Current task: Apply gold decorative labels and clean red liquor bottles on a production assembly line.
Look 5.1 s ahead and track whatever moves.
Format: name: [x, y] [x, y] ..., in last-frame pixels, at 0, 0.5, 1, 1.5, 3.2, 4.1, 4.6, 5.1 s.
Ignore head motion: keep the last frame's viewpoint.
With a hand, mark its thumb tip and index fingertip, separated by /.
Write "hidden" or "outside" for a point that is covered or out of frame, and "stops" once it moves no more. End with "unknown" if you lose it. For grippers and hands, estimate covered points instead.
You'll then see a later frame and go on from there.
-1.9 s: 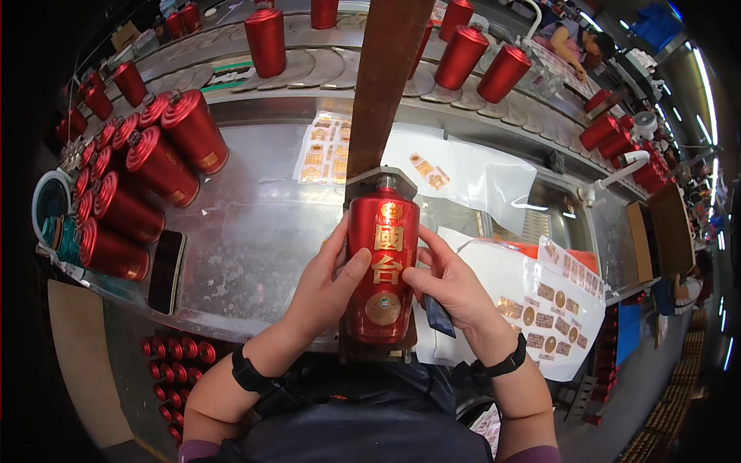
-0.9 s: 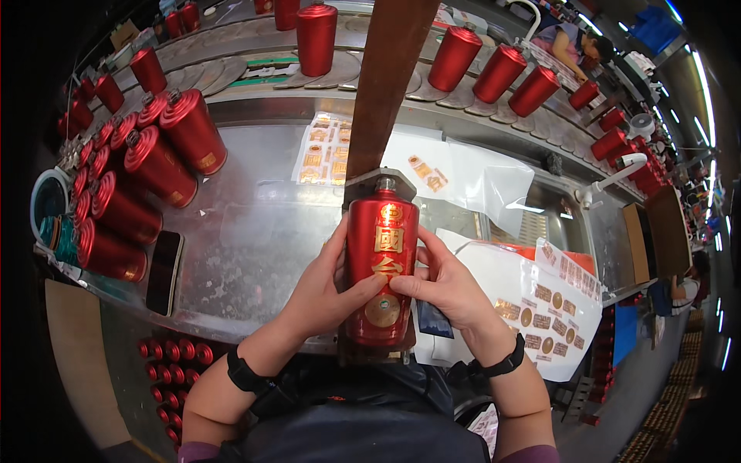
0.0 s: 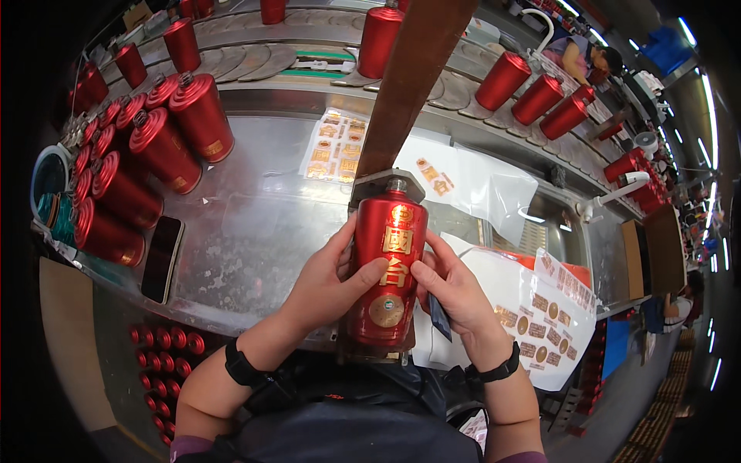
red liquor bottle with gold labels: [388, 269] [386, 268] [383, 267] [382, 267] [365, 264] [357, 257] stops
dark blue scraper card: [439, 316] [449, 293] [441, 290] [467, 217] [411, 262] [401, 254] stops
left hand: [381, 260]/[364, 215] [388, 243]/[361, 198] [392, 229]/[373, 196] [403, 226]/[380, 200] [374, 213]/[374, 196] [360, 204]/[367, 190] [362, 201]/[368, 191] [349, 191]/[367, 190]
right hand: [413, 265]/[416, 230] [422, 238]/[419, 217] [409, 238]/[413, 216] [469, 203]/[457, 185] [396, 212]/[399, 190] [386, 212]/[388, 188] stops

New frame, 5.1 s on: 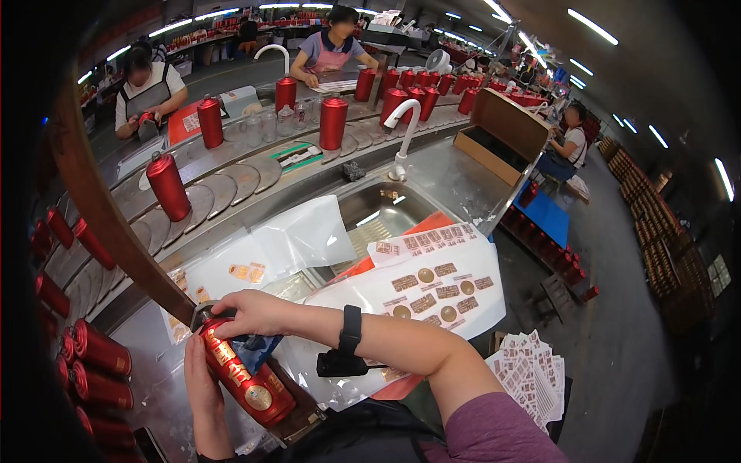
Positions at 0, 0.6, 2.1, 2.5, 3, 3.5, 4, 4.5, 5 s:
red liquor bottle with gold labels: [243, 370] [242, 369] [234, 356] [253, 368] [254, 366] [255, 368] stops
dark blue scraper card: [255, 350] [253, 348] [274, 414] [293, 325] [283, 347] [280, 347] [279, 353] [275, 348] [274, 346]
left hand: [193, 339]/[205, 326] [143, 356]/[162, 342] [135, 389]/[163, 353] [203, 355]/[196, 337] [218, 343]/[211, 323] [222, 344]/[211, 322] [233, 349]/[213, 319] [219, 337]/[215, 320] [213, 334]/[213, 319]
right hand: [217, 335]/[217, 313] [217, 333]/[217, 313] [227, 382]/[200, 353] [258, 295]/[253, 308] [233, 329]/[236, 310] [230, 330]/[230, 311] [229, 335]/[228, 312] [226, 328]/[226, 315] [226, 326]/[225, 313]

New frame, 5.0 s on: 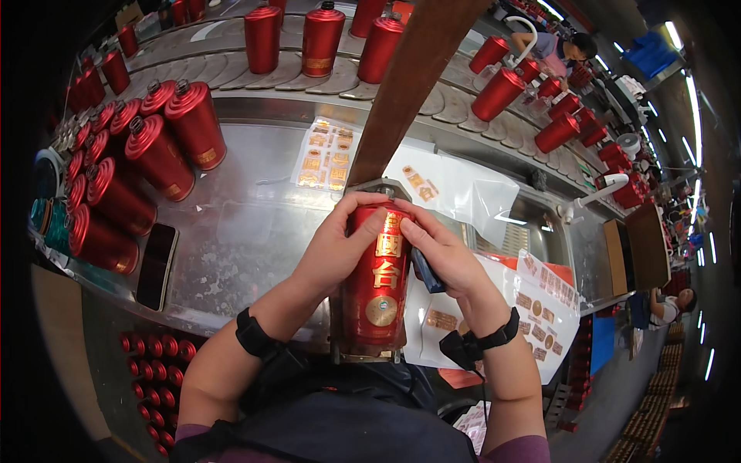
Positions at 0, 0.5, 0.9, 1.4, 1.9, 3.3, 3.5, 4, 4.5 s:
red liquor bottle with gold labels: [376, 277] [376, 275] [376, 274] [372, 274] [354, 263] stops
dark blue scraper card: [426, 272] [424, 278] [431, 269] [418, 252] [376, 237] [372, 233] [372, 233] [375, 235] [382, 243]
left hand: [382, 216]/[386, 202] [389, 237]/[386, 202] [373, 211]/[384, 201] [391, 229]/[389, 203] [375, 220]/[374, 195] [368, 208]/[371, 189] [369, 215]/[375, 193] [362, 202]/[372, 192] [343, 211]/[361, 190]
right hand: [403, 220]/[394, 204] [397, 228]/[391, 205] [414, 218]/[397, 207] [417, 204]/[391, 208] [391, 192]/[372, 201] [391, 192]/[372, 198] [391, 192]/[372, 200] [394, 194]/[373, 203] [398, 199]/[375, 205]

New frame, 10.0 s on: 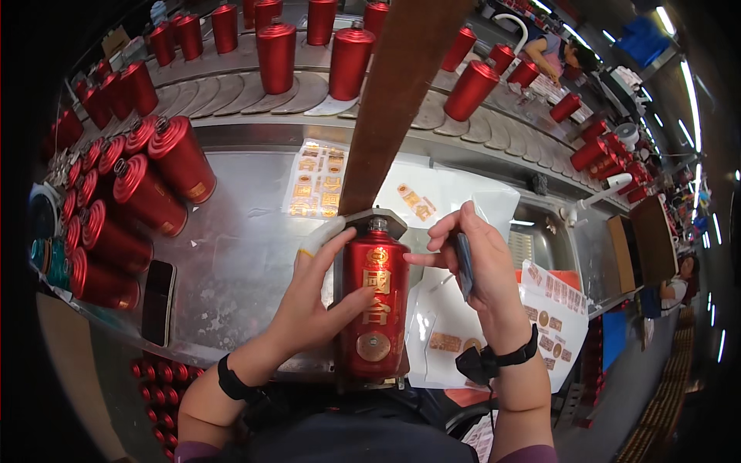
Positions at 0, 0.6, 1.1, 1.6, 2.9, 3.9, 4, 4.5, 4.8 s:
red liquor bottle with gold labels: [374, 306] [369, 307] [370, 309] [365, 305] [344, 298] [339, 295] stops
dark blue scraper card: [464, 265] [433, 295] [452, 247] [421, 264] [396, 251] [400, 245] [411, 267] [392, 309] [393, 309]
left hand: [361, 294]/[352, 236] [378, 279]/[376, 238] [373, 278]/[376, 240] [373, 270]/[370, 233] [331, 254]/[337, 229] [342, 237]/[340, 222] [330, 238]/[331, 221] [335, 268]/[327, 223] [334, 269]/[328, 221]
right hand: [472, 203]/[433, 231] [429, 229]/[410, 257] [461, 197]/[433, 221] [417, 254]/[418, 234] [395, 236]/[394, 216] [414, 217]/[399, 213] [420, 217]/[397, 229] [348, 263]/[368, 221] [351, 267]/[366, 225]

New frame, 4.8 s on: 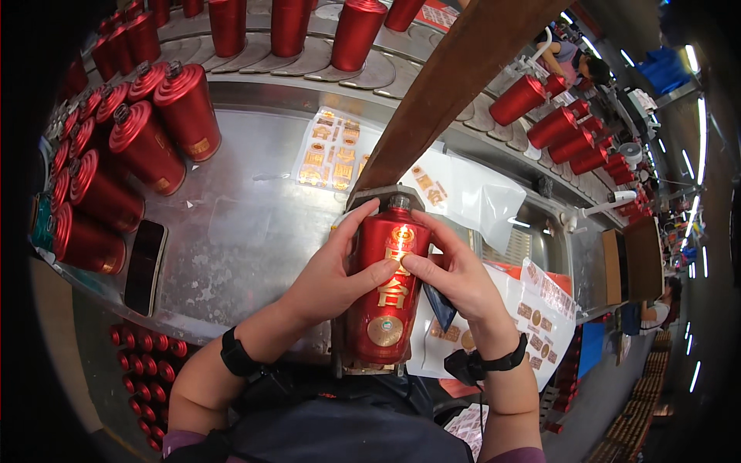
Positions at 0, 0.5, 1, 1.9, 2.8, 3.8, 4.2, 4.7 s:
red liquor bottle with gold labels: [387, 286] [385, 284] [383, 284] [389, 287] [390, 290] [410, 294] stops
dark blue scraper card: [440, 306] [439, 289] [458, 243] [431, 224] [446, 275] [468, 308] [474, 296] [443, 305]
left hand: [393, 263]/[378, 208] [393, 237]/[386, 213] [392, 243]/[376, 213] [404, 286]/[373, 215] [400, 280]/[384, 220] [409, 355]/[425, 284] stops
right hand: [407, 261]/[414, 217] [412, 234]/[408, 212] [458, 193]/[433, 198] [419, 239]/[416, 216] [441, 278]/[448, 261] [479, 294]/[474, 276] [480, 285]/[474, 272] [447, 291]/[445, 281]

